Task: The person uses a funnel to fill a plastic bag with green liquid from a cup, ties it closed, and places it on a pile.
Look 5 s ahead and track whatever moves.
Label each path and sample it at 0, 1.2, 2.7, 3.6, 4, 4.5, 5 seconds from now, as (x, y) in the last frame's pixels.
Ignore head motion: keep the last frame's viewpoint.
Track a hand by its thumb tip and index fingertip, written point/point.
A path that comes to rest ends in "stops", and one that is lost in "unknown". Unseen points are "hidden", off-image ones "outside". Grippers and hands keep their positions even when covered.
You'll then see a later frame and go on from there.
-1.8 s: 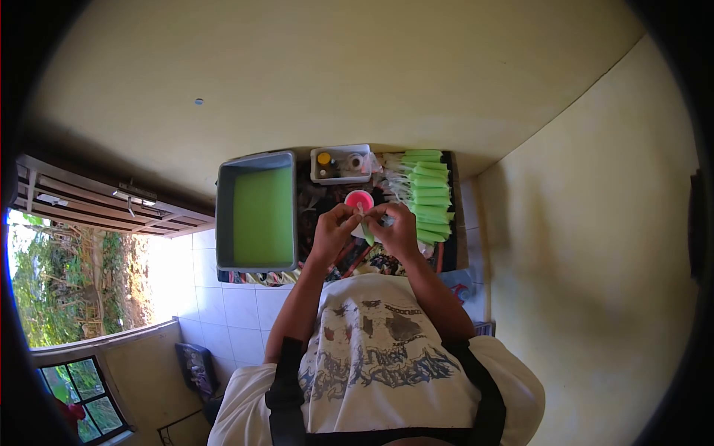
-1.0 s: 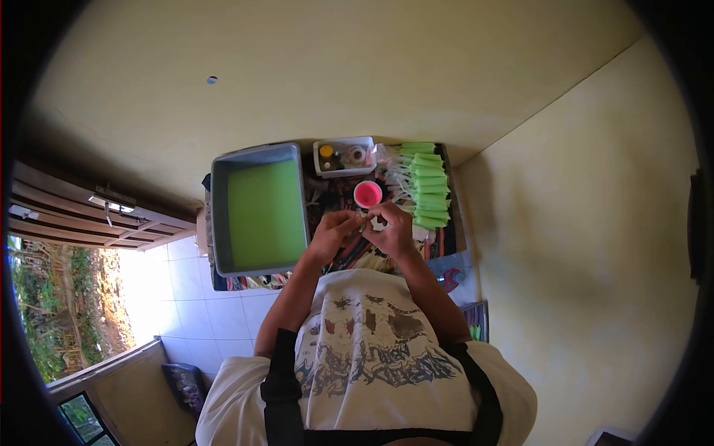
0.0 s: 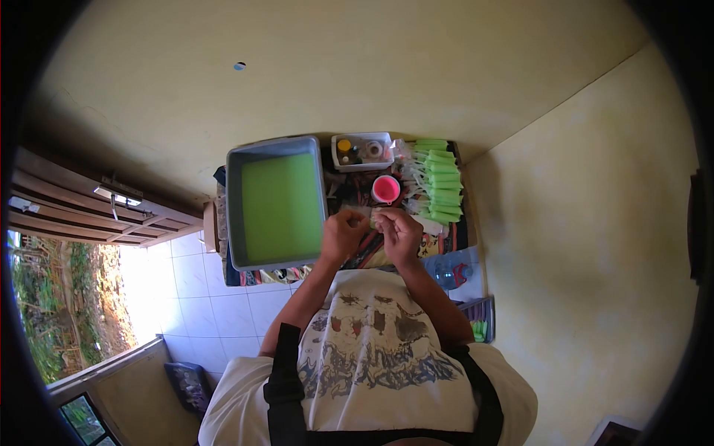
narrow plastic bag of green liquid: (371, 222) (443, 214) hidden hidden hidden hidden hidden
narrow clear plastic bag: hidden hidden (357, 221) (384, 231) (395, 211) (386, 204) (387, 212)
left hand: (366, 220)/(360, 218) (431, 204)/(431, 208) (363, 233)/(359, 226) (388, 215)/(388, 210) (399, 226)/(395, 211) (383, 203)/(374, 196) (378, 203)/(375, 193)
right hand: (378, 216)/(377, 211) (441, 227)/(448, 204) (362, 219)/(361, 209) (393, 227)/(394, 220) (411, 200)/(408, 194) (397, 226)/(394, 213) (403, 213)/(401, 205)

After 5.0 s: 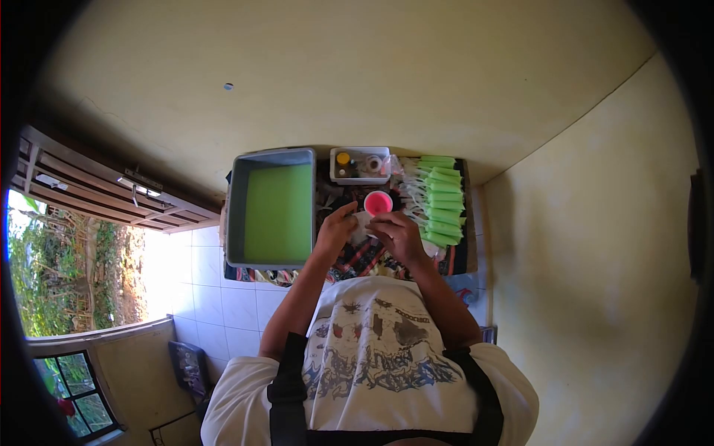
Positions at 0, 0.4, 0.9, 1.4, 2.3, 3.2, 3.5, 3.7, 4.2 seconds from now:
pink plastic funnel: (378, 204) (378, 204) (377, 203) (375, 201) (337, 217) (317, 217) (310, 222) (300, 229) (236, 233)
translucent white plastic cup: hidden hidden hidden hidden (376, 203) (376, 203) (376, 203) (378, 205) (317, 195)
narrow clear plastic bag: (360, 229) (356, 234) (342, 235) (337, 240) (318, 253) (326, 243) (328, 239) (324, 241) (262, 243)
left hand: (354, 219)/(356, 208) (358, 227)/(356, 214) (340, 232)/(335, 219) (334, 240)/(328, 220) (322, 242)/(314, 219) (318, 235)/(303, 215) (317, 237)/(303, 220) (308, 243)/(291, 226) (248, 245)/(223, 231)
right hand: (373, 231)/(371, 223) (364, 225)/(361, 223) (377, 221)/(377, 209) (377, 212)/(377, 208) (347, 238)/(347, 233) (324, 242)/(322, 232) (365, 220)/(379, 191) (375, 218)/(394, 186) (308, 208)/(315, 171)

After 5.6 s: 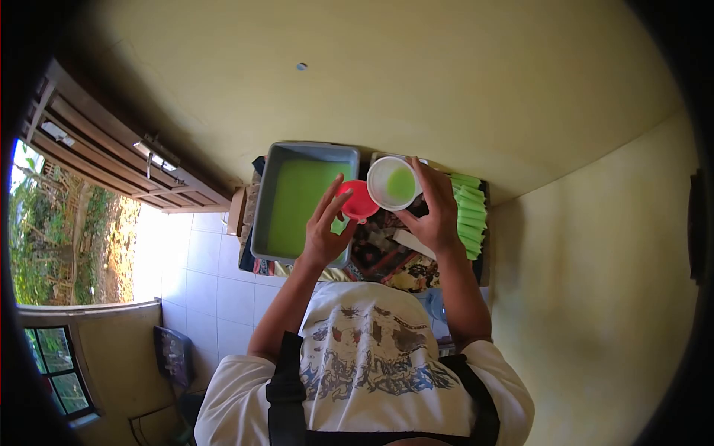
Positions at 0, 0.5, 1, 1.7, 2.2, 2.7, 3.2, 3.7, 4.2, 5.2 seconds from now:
pink plastic funnel: (358, 201) (400, 192) (393, 180) (315, 188) (259, 199) (278, 196) (346, 192) (368, 189) (368, 198) (396, 204)
translucent white plastic cup: (394, 183) (419, 171) (412, 150) (361, 171) (319, 218) (333, 184) (371, 167) (399, 168) (386, 208) hidden
narrow clear plastic bag: (339, 225) (405, 227) (397, 211) (326, 220) (250, 227) (263, 223) (328, 214) (352, 214) (360, 224) (377, 231)
left hand: (352, 218)/(350, 190) (396, 207)/(400, 178) (389, 193)/(391, 163) (314, 207)/(302, 179) (258, 217)/(242, 192) (275, 213)/(262, 187) (341, 209)/(336, 177) (363, 206)/(359, 174) (366, 217)/(349, 183) (383, 225)/(372, 192)
right hand: (395, 206)/(413, 159) (446, 189)/(434, 158) (428, 178)/(412, 153) (357, 193)/(376, 158) (315, 216)/(303, 205) (323, 203)/(332, 166) (382, 186)/(358, 162) (405, 190)/(424, 148) (386, 219)/(401, 192) (389, 217)/(407, 187)

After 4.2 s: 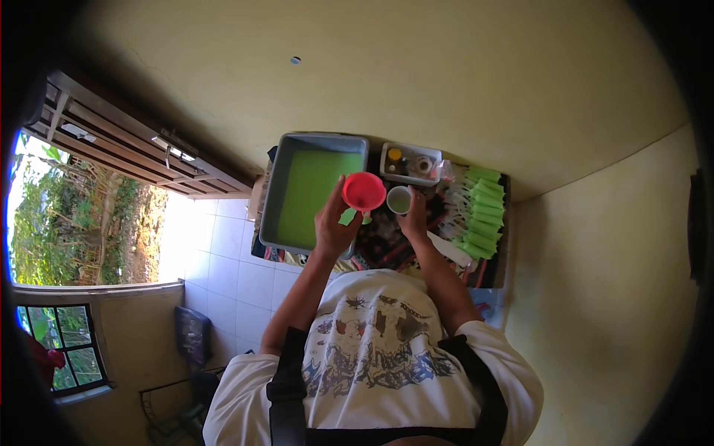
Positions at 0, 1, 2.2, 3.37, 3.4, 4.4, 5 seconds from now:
pink plastic funnel: (364, 191) (404, 196) stops
narrow clear plastic bag: (353, 217) (374, 225) (399, 225) (397, 220) (395, 222) (414, 226) (437, 214)
left hand: (361, 210)/(341, 175) (380, 218)/(369, 185) (400, 194)/(401, 173) (395, 227)/(396, 215) (395, 228)/(397, 216) (412, 222)/(418, 221) (428, 221)/(433, 228)
right hand: (396, 211)/(410, 184) (395, 209)/(415, 179) (397, 222)/(397, 223) (400, 219)/(402, 210) (400, 219)/(402, 210) (419, 230)/(418, 223) (469, 233)/(461, 239)

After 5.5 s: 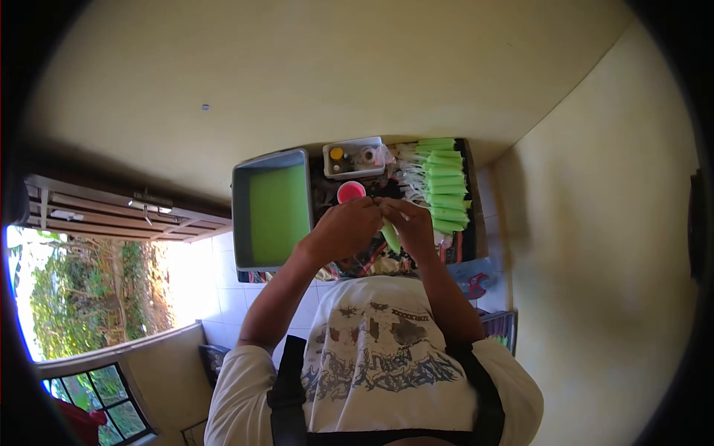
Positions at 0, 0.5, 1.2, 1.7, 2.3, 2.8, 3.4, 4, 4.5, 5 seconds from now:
narrow clear plastic bag: (390, 235) (362, 247) (344, 226) (354, 219) (346, 223) (320, 232) (312, 251) (353, 246) (387, 228) (376, 245)
left hand: (377, 227)/(375, 224) (353, 239)/(349, 235) (340, 229)/(336, 224) (347, 217)/(344, 211) (337, 218)/(329, 210) (315, 231)/(314, 224) (307, 240)/(307, 236) (348, 242)/(347, 234) (377, 241)/(379, 237) (366, 238)/(372, 238)
right hand: (381, 207)/(378, 203) (356, 237)/(357, 227) (346, 229)/(350, 225) (355, 220)/(359, 212) (347, 218)/(349, 213) (320, 233)/(324, 226) (314, 242)/(315, 236) (350, 230)/(351, 230) (398, 217)/(393, 215) (379, 255)/(374, 234)

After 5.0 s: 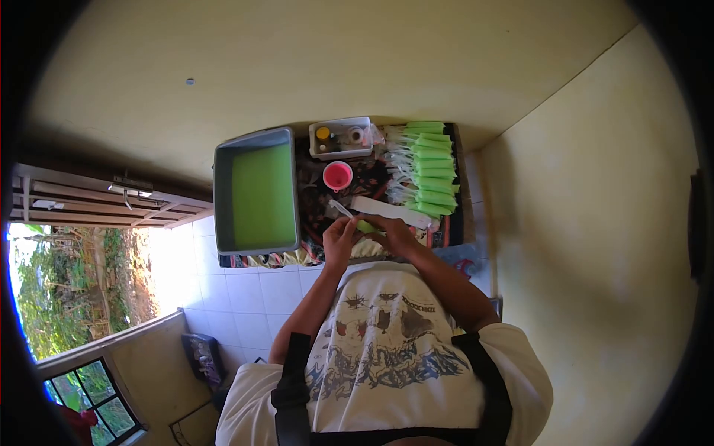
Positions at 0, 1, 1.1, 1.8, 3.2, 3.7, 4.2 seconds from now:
pink plastic funnel: (337, 175) (337, 175) (337, 175) (337, 175) (337, 175) (334, 174) (312, 168)
narrow clear plastic bag: (364, 226) (421, 203) hidden hidden hidden hidden hidden
narrow clear plastic bag: hidden hidden hidden (332, 211) (316, 212) (299, 211) (298, 194)
left hand: (353, 219)/(359, 219) (387, 198)/(385, 188) (360, 213)/(363, 204) (323, 223)/(330, 216) (315, 212)/(306, 197) (301, 207)/(291, 198) (296, 195)/(287, 188)
right hand: (367, 237)/(362, 215) (432, 198)/(432, 185) (407, 212)/(406, 198) (348, 223)/(348, 218) (338, 200)/(337, 182) (332, 186)/(333, 182) (320, 187)/(320, 180)

